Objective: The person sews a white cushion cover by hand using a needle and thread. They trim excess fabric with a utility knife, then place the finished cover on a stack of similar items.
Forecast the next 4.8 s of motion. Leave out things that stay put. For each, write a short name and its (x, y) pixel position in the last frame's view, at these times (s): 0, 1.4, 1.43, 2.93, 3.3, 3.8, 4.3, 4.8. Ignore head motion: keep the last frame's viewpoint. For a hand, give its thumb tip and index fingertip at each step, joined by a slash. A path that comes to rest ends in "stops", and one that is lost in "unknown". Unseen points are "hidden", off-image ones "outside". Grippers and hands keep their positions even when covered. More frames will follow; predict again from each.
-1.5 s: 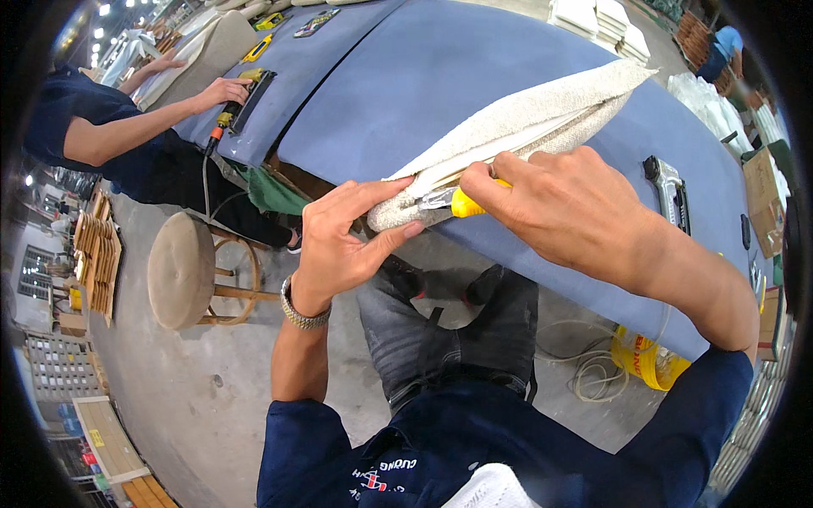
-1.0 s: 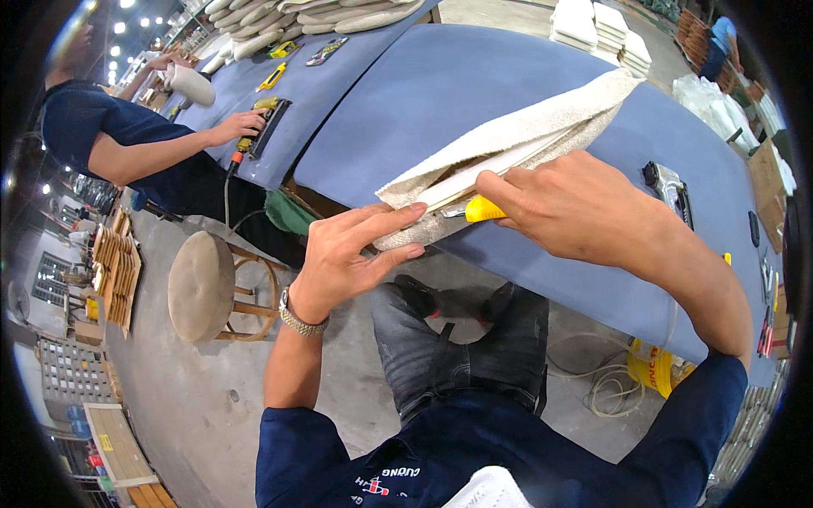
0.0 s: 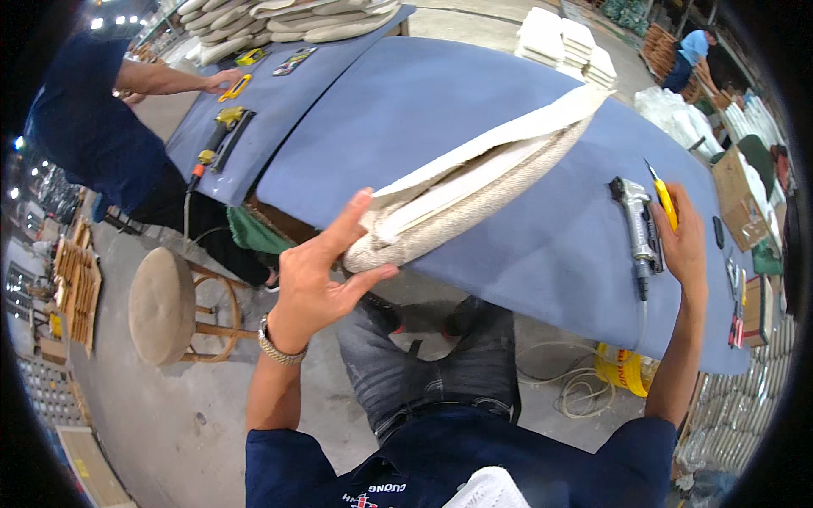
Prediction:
cream fabric-covered cushion: (480, 180) (553, 203) (555, 204) (488, 216) (543, 239) (550, 107) (517, 107) (602, 127)
yellow utility knife: (664, 199) (678, 272) (678, 272) (678, 272) (678, 272) (686, 259) (752, 166) (716, 121)
left hand: (389, 269)/(358, 195) (610, 190)/(623, 156) (609, 188)/(622, 158) (589, 243)/(597, 226) (591, 199)/(624, 191) outside outside (582, 6)/outside
right hand: (655, 208)/(660, 191) (637, 161)/(606, 147) (638, 163)/(606, 147) (609, 243)/(605, 228) (629, 263)/(632, 248) (680, 257)/(687, 253) (740, 143)/(731, 131) (698, 59)/(674, 62)

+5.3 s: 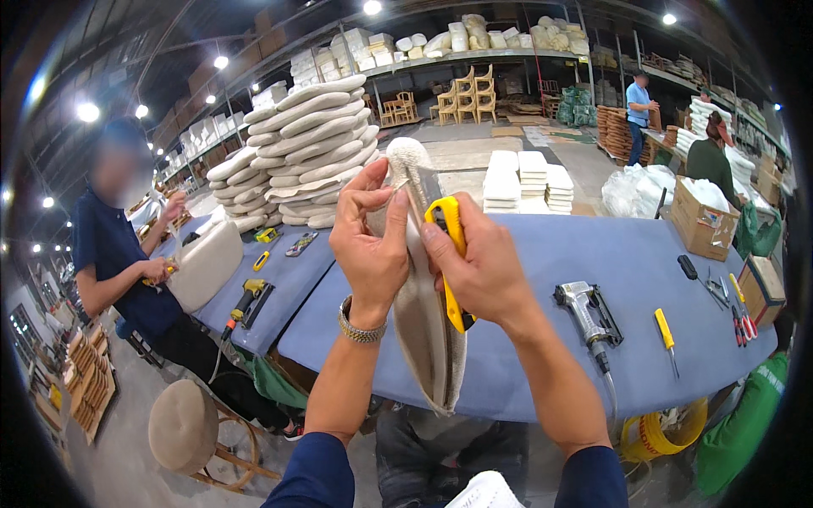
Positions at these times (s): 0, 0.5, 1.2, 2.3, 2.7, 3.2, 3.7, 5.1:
cream fabric-covered cushion: (422, 286) (423, 293) (429, 289) (440, 284) (445, 286) (435, 290) (423, 283) (398, 274)
yellow utility knife: (447, 254) (440, 233) (448, 225) (462, 222) (460, 222) (449, 234) (438, 238) hidden
left hand: (401, 195)/(391, 196) (401, 195)/(391, 198) (412, 196)/(402, 194) (427, 196)/(416, 196) (425, 197)/(415, 196) (411, 197)/(398, 196) (395, 195)/(387, 199) (334, 202)/(325, 188)
right hand: (425, 232)/(442, 233) (426, 233)/(445, 221) (443, 229)/(459, 217) (453, 227)/(471, 217) (453, 230)/(474, 221) (442, 242)/(463, 229) (428, 248)/(449, 232) (633, 303)/(642, 286)

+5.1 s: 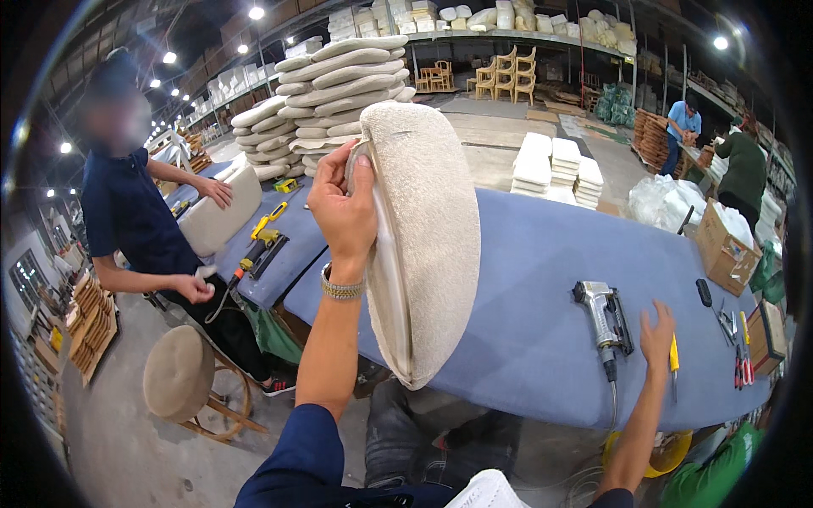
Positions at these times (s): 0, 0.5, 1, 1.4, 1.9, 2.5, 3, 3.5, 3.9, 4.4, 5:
cream fabric-covered cushion: (422, 244) (448, 243) (398, 235) (395, 235) (411, 243) (474, 241) (429, 312) (443, 316) (439, 314) (435, 344) (442, 354)
left hand: (363, 158)/(355, 142) (398, 171)/(386, 130) (378, 120)/(385, 118) (379, 143)/(377, 111) (426, 166)/(413, 89) (487, 301)/(436, 215) (463, 347)/(481, 319) (514, 337)/(509, 329) (525, 349)/(529, 328) (514, 335)/(517, 318) (527, 320)/(523, 317)
right hand: (645, 315)/(656, 300) (451, 94)/(439, 102) (395, 87)/(392, 106) (388, 90)/(385, 114) (429, 88)/(412, 90) (528, 100)/(499, 115) (540, 277)/(519, 276) (522, 357)/(528, 329) (532, 332)/(530, 322) (532, 326)/(533, 324) (537, 329)/(541, 321)

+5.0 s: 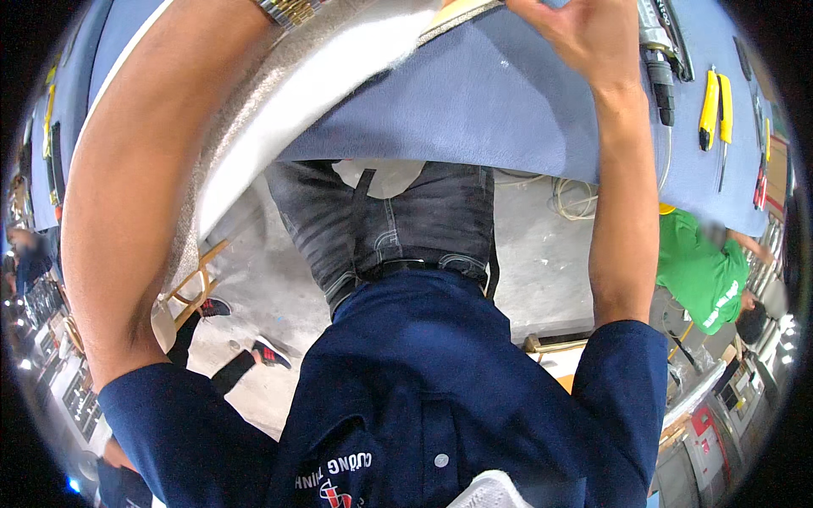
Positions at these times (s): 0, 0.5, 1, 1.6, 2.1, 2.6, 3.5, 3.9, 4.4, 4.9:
cream fabric-covered cushion: (286, 83) (242, 33) (274, 59) (275, 0) outside hidden hidden outside outside outside
left hand: outside (479, 4)/outside (138, 191)/(118, 177) (59, 169)/(87, 143) outside unknown
right hand: outside outside outside outside (258, 82)/outside unknown

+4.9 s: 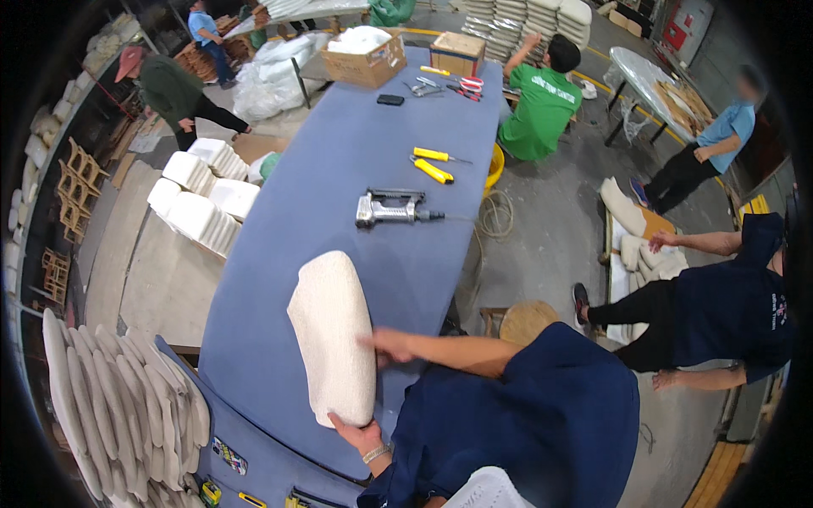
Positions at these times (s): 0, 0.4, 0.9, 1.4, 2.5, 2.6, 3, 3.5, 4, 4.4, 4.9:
cream fabric-covered cushion: (333, 338) (325, 340) (389, 350) (431, 314) (612, 377) (615, 377) (630, 360) (626, 273) (647, 244) (657, 254) (654, 248)
left hand: (325, 414)/(335, 400) (323, 414)/(340, 405) (320, 413)/(339, 396) (306, 330)/(328, 314) (605, 317)/(596, 317) (615, 318)/(606, 317) (627, 298)/(617, 301) (592, 236)/(582, 239) (570, 230)/(562, 233) (608, 186)/(598, 189) (560, 240)/(557, 246)
right hand: (356, 340)/(355, 349) (345, 340)/(352, 310) (440, 302)/(434, 287) (506, 309)/(498, 293) (637, 422)/(628, 417) (640, 426)/(631, 420) (659, 407)/(653, 403) (665, 292)/(656, 295) (657, 246)/(655, 255) (650, 262)/(644, 264) (627, 211)/(624, 214)

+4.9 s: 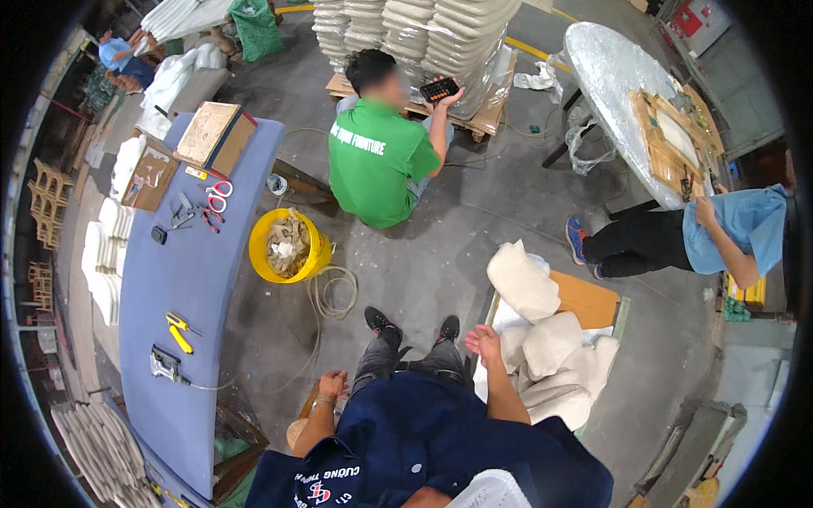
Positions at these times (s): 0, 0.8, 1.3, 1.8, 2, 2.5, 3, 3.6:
left hand: (343, 369)/(344, 371) (366, 408)/(367, 407) (335, 434)/(338, 432) (302, 419)/(307, 416) (340, 437)/(343, 436) (351, 478)/(355, 477) (349, 505)/(350, 502) outside/(311, 507)
right hand: (475, 329)/(474, 327) (422, 310)/(421, 311) (427, 336)/(422, 333) (436, 402)/(435, 403) (426, 406)/(424, 405) (437, 458)/(439, 457) (395, 441)/(395, 439) (302, 476)/(304, 471)

